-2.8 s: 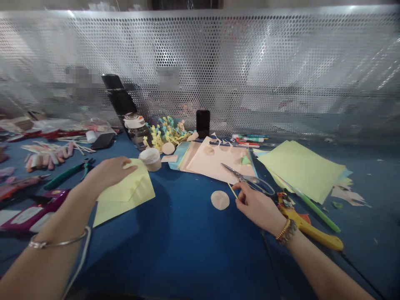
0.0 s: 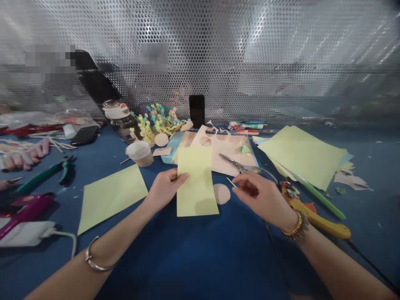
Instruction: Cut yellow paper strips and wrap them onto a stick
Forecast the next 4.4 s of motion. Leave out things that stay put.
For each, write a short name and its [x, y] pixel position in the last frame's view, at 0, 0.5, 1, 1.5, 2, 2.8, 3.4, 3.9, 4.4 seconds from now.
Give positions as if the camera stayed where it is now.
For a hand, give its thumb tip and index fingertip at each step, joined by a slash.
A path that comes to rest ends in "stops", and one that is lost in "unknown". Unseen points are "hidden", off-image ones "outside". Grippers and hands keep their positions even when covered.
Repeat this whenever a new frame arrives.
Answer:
narrow yellow paper sheet: [196, 181] [199, 184] [202, 187] [203, 186] [204, 187] stops
left hand: [188, 175]/[189, 178] [193, 180]/[192, 174] [203, 223]/[199, 219] [198, 211]/[197, 218] [198, 210]/[197, 219] [198, 211]/[197, 219] [198, 210]/[196, 220] [198, 210]/[196, 220] [206, 217]/[205, 214]
right hand: [234, 191]/[231, 186] [220, 216]/[220, 218] [222, 212]/[220, 216] [220, 214]/[218, 213] [222, 206]/[218, 211] [224, 213]/[221, 217] [223, 212]/[220, 217] [223, 213]/[221, 218] [219, 213]/[216, 218]

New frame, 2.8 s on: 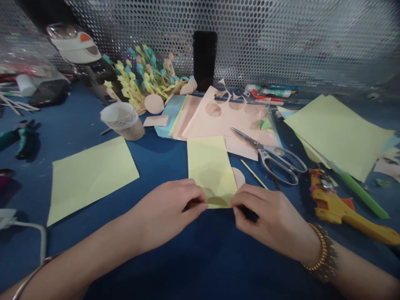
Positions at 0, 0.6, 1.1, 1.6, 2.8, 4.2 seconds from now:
narrow yellow paper sheet: [211, 169] [211, 169] [211, 170] [214, 171] [216, 179] [215, 179]
left hand: [204, 203]/[203, 212] [204, 202]/[202, 213] [204, 202]/[202, 213] [216, 213]/[214, 208] [221, 211]/[226, 217] [222, 214]/[227, 221]

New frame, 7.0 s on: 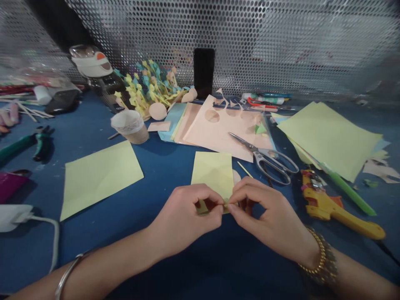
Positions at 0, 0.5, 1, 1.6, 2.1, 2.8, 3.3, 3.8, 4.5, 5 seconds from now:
narrow yellow paper sheet: [213, 178] [212, 177] [212, 177] [213, 178] [213, 178] [210, 179] [210, 179] [213, 179] [212, 190] [211, 192]
left hand: [217, 208]/[223, 213] [217, 209]/[224, 214] [217, 208]/[224, 213] [216, 208]/[225, 212] [219, 209]/[224, 215] [214, 209]/[224, 212] [218, 202]/[219, 204] [212, 189]/[214, 195] outside unknown

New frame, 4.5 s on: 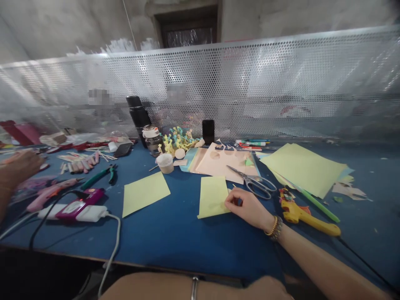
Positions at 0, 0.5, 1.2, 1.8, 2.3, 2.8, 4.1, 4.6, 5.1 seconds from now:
right hand: [227, 203]/[229, 209] [227, 203]/[228, 210] [228, 213]/[227, 215] [228, 223]/[227, 223] [225, 219]/[224, 221] [224, 218]/[221, 222] unknown

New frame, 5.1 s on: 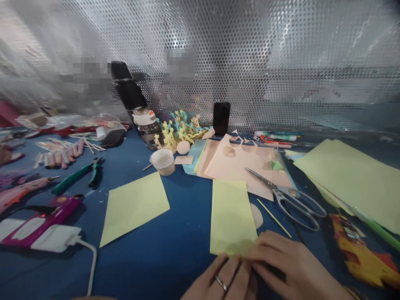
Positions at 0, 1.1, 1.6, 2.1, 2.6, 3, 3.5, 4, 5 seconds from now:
narrow yellow paper sheet: [233, 214] [234, 214] [234, 214] [234, 215] [234, 214] [234, 214] [234, 214] [234, 215] [238, 220]
right hand: [255, 262]/[239, 259] [270, 269]/[257, 268] [276, 291]/[253, 274] [278, 291]/[255, 274] [278, 291]/[255, 274] [280, 293]/[256, 274] [279, 288]/[254, 269] [280, 287]/[254, 270] [282, 271]/[278, 275]

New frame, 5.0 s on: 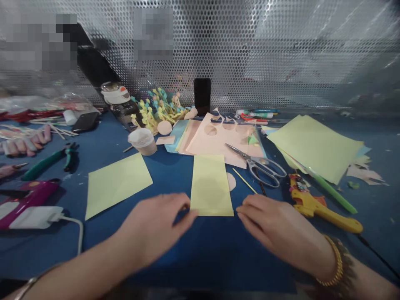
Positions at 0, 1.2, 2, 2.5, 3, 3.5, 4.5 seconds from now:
narrow yellow paper sheet: [211, 184] [204, 168] [203, 165] [210, 159] [207, 158] [174, 142] [179, 114]
silver scissors: [253, 163] [253, 162] [263, 149] [267, 145] [268, 143] [243, 169] [238, 174]
left hand: [191, 209]/[187, 211] [205, 188]/[208, 181] [212, 179]/[212, 172] [219, 179]/[216, 170] [219, 182]/[218, 182] [194, 159]/[193, 158] [218, 134]/[218, 134]
right hand: [242, 216]/[241, 220] [270, 163]/[268, 163] [256, 163]/[258, 160] [238, 161]/[251, 159] [244, 161]/[251, 158] [234, 183]/[227, 181] [229, 185]/[218, 180]

